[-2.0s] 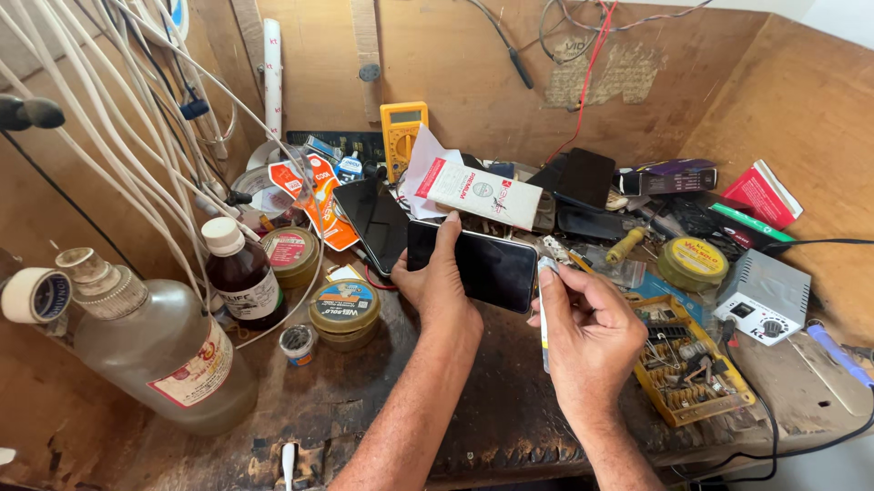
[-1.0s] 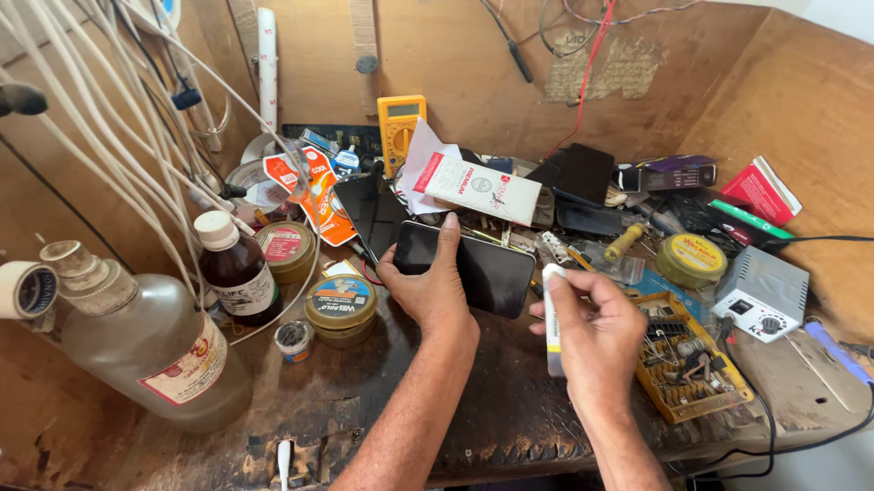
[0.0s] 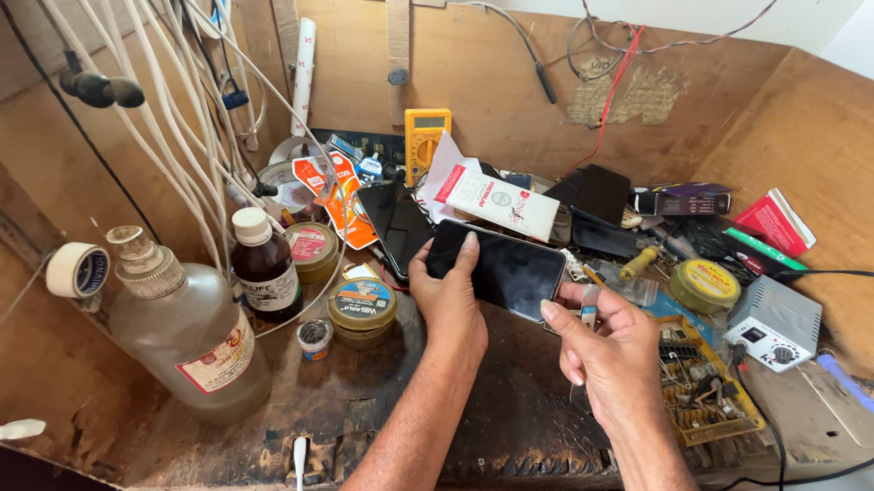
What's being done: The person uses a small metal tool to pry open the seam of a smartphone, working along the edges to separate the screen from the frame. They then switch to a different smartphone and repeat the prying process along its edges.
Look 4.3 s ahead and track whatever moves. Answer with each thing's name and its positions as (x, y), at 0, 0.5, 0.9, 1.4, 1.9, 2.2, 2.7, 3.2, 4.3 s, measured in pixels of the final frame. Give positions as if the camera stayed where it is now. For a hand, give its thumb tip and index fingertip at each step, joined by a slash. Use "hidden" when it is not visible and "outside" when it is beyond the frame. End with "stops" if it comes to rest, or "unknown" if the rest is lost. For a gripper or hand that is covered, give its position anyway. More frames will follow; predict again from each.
black smartphone: (496, 270) (501, 257) (503, 258) (510, 272) (509, 274) (509, 271) (512, 277) (487, 271) (489, 269)
flat metal pry tool with white and yellow handle: (584, 337) (576, 347) (583, 355) (577, 361) (575, 365) (575, 365) (580, 362) (569, 343) (556, 336)
left hand: (470, 240)/(438, 237) (456, 233)/(458, 216) (454, 236)/(460, 220) (473, 227)/(485, 218) (458, 232)/(501, 224) (456, 227)/(508, 219) (460, 229)/(493, 227) (483, 225)/(435, 228) (480, 224)/(430, 237)
right hand: (548, 309)/(555, 292) (544, 317)/(548, 305) (568, 315)/(557, 302) (568, 310)/(568, 326) (563, 317)/(564, 330) (561, 318)/(558, 330) (561, 317)/(556, 320) (575, 301)/(553, 283) (561, 296)/(566, 289)

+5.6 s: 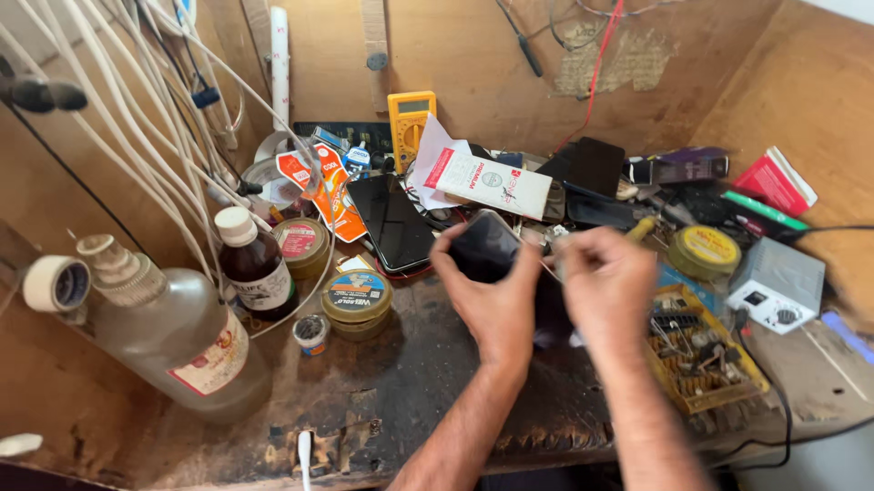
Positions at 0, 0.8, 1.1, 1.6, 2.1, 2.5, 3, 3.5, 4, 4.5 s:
black smartphone: (511, 276) (464, 256) (465, 255) (466, 255) (468, 256) (469, 252) (471, 242) (470, 234) stops
flat metal pry tool with white and yellow handle: (567, 293) (540, 322) (538, 317) (541, 312) (558, 335) (543, 287) (562, 286) (582, 285) (553, 282) (550, 281)
left hand: (526, 235)/(462, 226) (450, 211)/(403, 222) (452, 211)/(403, 224) (465, 214)/(407, 222) (473, 215)/(409, 220) (474, 210)/(413, 214) (486, 207)/(420, 202) (486, 196)/(429, 184) stops
right hand: (562, 239)/(562, 245) (540, 278)/(540, 273) (539, 272)/(539, 269) (540, 275)/(541, 280) (537, 278)/(534, 283) (538, 275)/(540, 278) (539, 268)/(540, 267) (571, 261)/(566, 257) (541, 278)/(536, 263) (534, 276)/(533, 261)

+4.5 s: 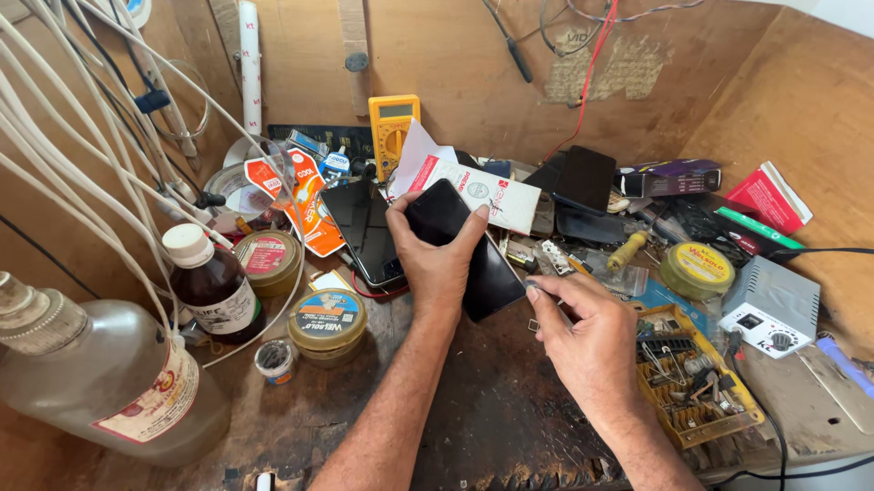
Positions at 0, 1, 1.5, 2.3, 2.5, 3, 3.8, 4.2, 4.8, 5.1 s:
black smartphone: (464, 250) (481, 262) (463, 251) (457, 252) (458, 253) (455, 254) (452, 251) (454, 251) (460, 246) (470, 240)
flat metal pry tool with white and yellow handle: (549, 303) (570, 302) (567, 334) (523, 313) (522, 316) (523, 323) (545, 332) (529, 278) (551, 280) (561, 281)
left hand: (483, 210)/(423, 193) (525, 238)/(441, 188) (448, 203)/(438, 196) (440, 205)/(398, 218) (444, 207)/(394, 221) (451, 210)/(393, 221) (459, 210)/(393, 216) (464, 210)/(396, 211) (478, 209)/(407, 202) (493, 202)/(420, 186)
right hand: (531, 297)/(530, 280) (559, 268)/(545, 255) (560, 294)/(551, 285) (528, 274)/(532, 265) (530, 268)/(534, 267) (529, 272)/(524, 274) (524, 270)/(522, 280) (527, 270)/(528, 268) (534, 273)/(530, 269) (544, 275)/(539, 270)

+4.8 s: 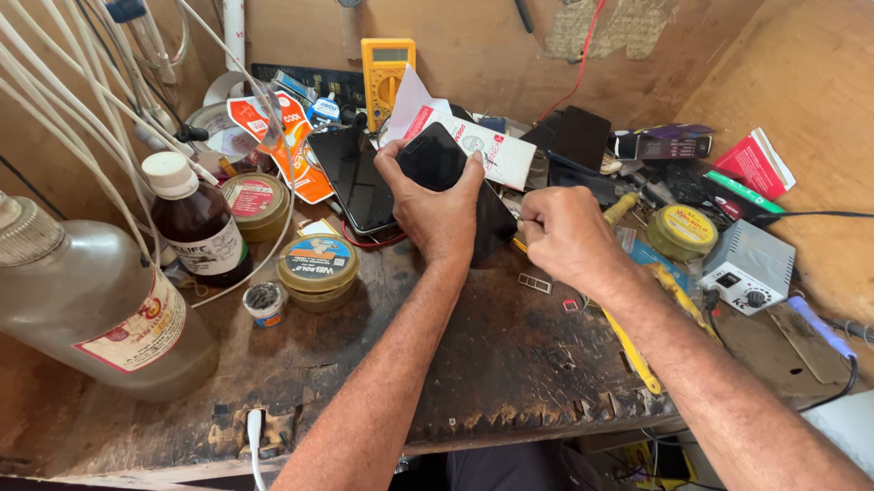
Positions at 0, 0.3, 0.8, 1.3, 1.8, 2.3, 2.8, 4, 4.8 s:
black smartphone: (456, 192) (467, 185) (449, 182) (453, 188) (454, 191) (452, 191) (455, 192) (450, 193) (471, 208)
flat metal pry tool with white and yellow handle: (544, 223) (556, 224) (576, 224) (535, 221) (529, 235) hidden hidden hidden hidden
left hand: (476, 154)/(403, 143) (492, 146)/(418, 125) (463, 144)/(405, 128) (468, 151)/(414, 129) (474, 154)/(416, 132) (478, 153)/(413, 133) (479, 150)/(415, 134) (448, 137)/(408, 136) (471, 150)/(449, 144)
right hand: (529, 223)/(524, 220) (539, 226)/(533, 222) (554, 204)/(547, 201) (522, 233)/(521, 227) (517, 233)/(520, 226) (511, 234)/(510, 227) (515, 227)/(514, 228) (511, 222)/(509, 216) (525, 232)/(521, 212)

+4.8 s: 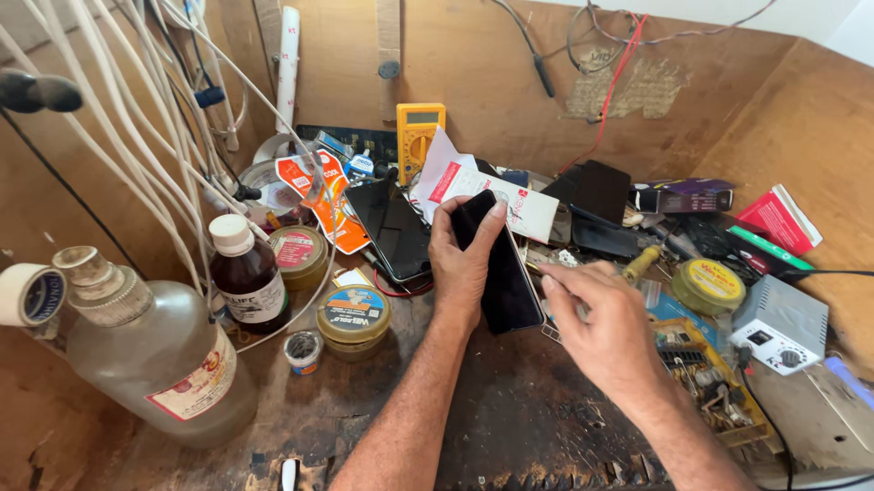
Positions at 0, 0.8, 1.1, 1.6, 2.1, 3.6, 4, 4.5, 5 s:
left hand: (498, 209)/(477, 202) (495, 209)/(474, 209) (499, 209)/(475, 210) (475, 206)/(468, 202) (474, 206)/(463, 203) (500, 204)/(471, 204) (494, 204)/(467, 204) (487, 199)/(470, 203) (486, 200)/(466, 205)
right hand: (550, 287)/(546, 268) (534, 289)/(527, 266) (534, 293)/(529, 269) (530, 296)/(519, 282) (528, 304)/(520, 288) (526, 269)/(527, 253) (522, 261)/(524, 254) (522, 251)/(522, 245) (512, 228)/(514, 223)

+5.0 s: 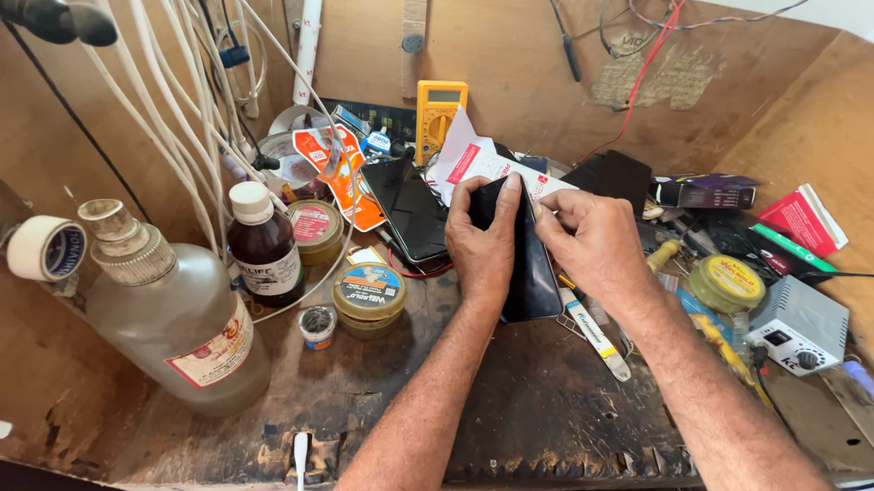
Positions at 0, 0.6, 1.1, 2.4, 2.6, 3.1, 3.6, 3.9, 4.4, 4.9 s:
black smartphone: (519, 248) (518, 250) (499, 250) (510, 250) (512, 250) (508, 252) (512, 252) (532, 248) (532, 240) (526, 240)
left hand: (514, 182)/(491, 187) (514, 186)/(489, 189) (470, 175)/(467, 191) (480, 177)/(474, 193) (480, 178)/(474, 191) (468, 178)/(473, 191) (469, 179)/(478, 194) (492, 170)/(519, 176) (541, 239)/(536, 218) (530, 258)/(526, 207)
right hand: (539, 213)/(541, 208) (526, 190)/(525, 205) (582, 276)/(571, 253) (559, 290)/(581, 244) (563, 286)/(586, 236) (545, 305)/(564, 258) (538, 307)/(577, 250) (559, 301)/(602, 248) (563, 302)/(596, 260) (560, 303)/(577, 259)

